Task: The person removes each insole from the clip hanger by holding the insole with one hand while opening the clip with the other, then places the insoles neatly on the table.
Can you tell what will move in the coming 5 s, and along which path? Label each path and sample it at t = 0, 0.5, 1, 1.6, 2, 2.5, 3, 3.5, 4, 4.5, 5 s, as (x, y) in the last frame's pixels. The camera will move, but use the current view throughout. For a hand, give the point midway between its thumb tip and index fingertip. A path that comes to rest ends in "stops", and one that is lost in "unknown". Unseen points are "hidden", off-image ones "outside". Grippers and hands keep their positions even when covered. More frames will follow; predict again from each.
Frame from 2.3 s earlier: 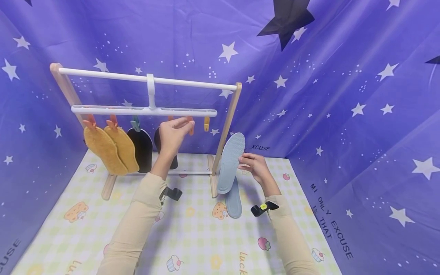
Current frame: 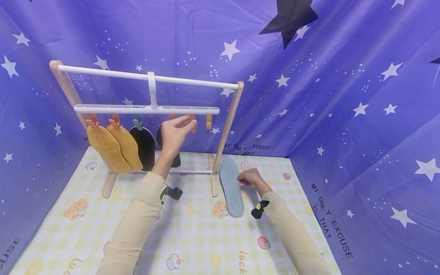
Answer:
light blue insole: (232, 187) (231, 188) (231, 188) (231, 189) (230, 189) (231, 189) (231, 190) (231, 190) (231, 190) (229, 174) (229, 174)
left hand: (198, 119) (198, 119) (198, 119) (198, 119) (199, 119) (199, 119) (199, 120) (200, 120) (201, 118) (195, 115) (168, 115)
right hand: (243, 179) (242, 180) (242, 182) (243, 182) (243, 183) (243, 183) (243, 183) (243, 184) (243, 180) (241, 163) (234, 145)

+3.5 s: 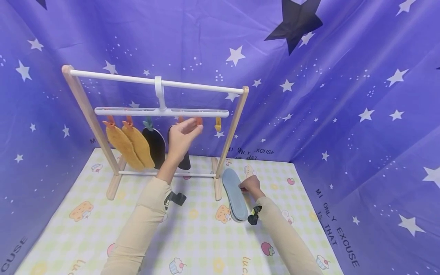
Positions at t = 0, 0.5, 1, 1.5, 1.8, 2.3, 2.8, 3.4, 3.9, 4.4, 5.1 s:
light blue insole: (234, 194) (235, 194) (234, 178) stops
black insole: (184, 160) (184, 160) (184, 160) (184, 160) (184, 160) (184, 160) (178, 153) (176, 157) (173, 159) stops
left hand: (205, 123) (206, 122) (201, 119) (174, 118) (181, 122) (188, 121) (189, 121) (186, 121) stops
right hand: (247, 188) (247, 184) (245, 167) (238, 149) (218, 150) (201, 146) (196, 145) (194, 147) stops

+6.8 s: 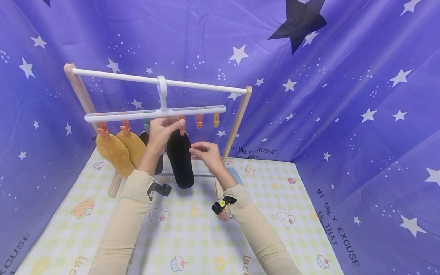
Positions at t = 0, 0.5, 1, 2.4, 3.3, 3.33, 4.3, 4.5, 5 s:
black insole: (180, 159) (183, 158) (191, 158) (229, 159) (238, 161) (239, 161) (241, 173) (240, 176) (238, 181)
right hand: (195, 149) (198, 150) (207, 150) (246, 151) (256, 154) (256, 154) (255, 164) (254, 166) (251, 171)

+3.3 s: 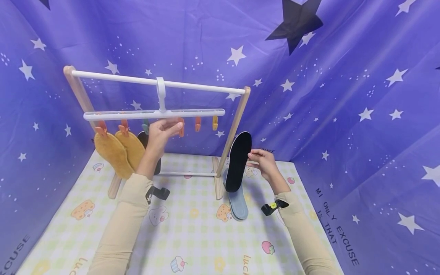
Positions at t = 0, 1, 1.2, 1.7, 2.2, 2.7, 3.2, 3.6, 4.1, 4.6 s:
black insole: (238, 161) (240, 173) (239, 175) (237, 181) (236, 186) (235, 187) stops
right hand: (255, 154) (254, 164) (253, 166) (250, 171) (248, 174) (246, 176) (245, 177) stops

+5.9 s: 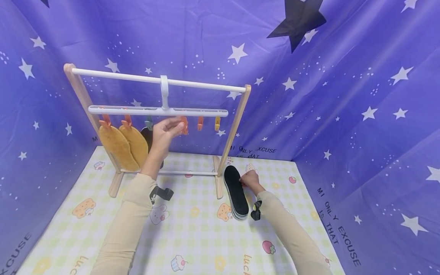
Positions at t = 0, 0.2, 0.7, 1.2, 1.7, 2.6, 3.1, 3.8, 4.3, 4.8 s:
black insole: (236, 190) (236, 190) (236, 191) (236, 191) (236, 191) (232, 179) stops
white clip hanger: (163, 112) (163, 112) (164, 112) (165, 111) (165, 111) (168, 111) (170, 111) stops
left hand: (188, 122) (188, 122) (189, 122) (189, 122) (190, 122) (190, 121) (192, 120) (183, 122) (157, 122) (160, 121)
right hand: (246, 182) (246, 182) (247, 182) (247, 182) (247, 182) (243, 168) (234, 153) (211, 143) (196, 141) (186, 140)

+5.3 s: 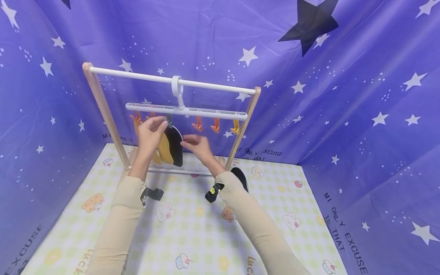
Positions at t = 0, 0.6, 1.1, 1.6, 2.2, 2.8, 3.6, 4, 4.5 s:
black insole: (175, 145) (173, 149) (172, 151) (172, 151) (170, 152) (170, 153) stops

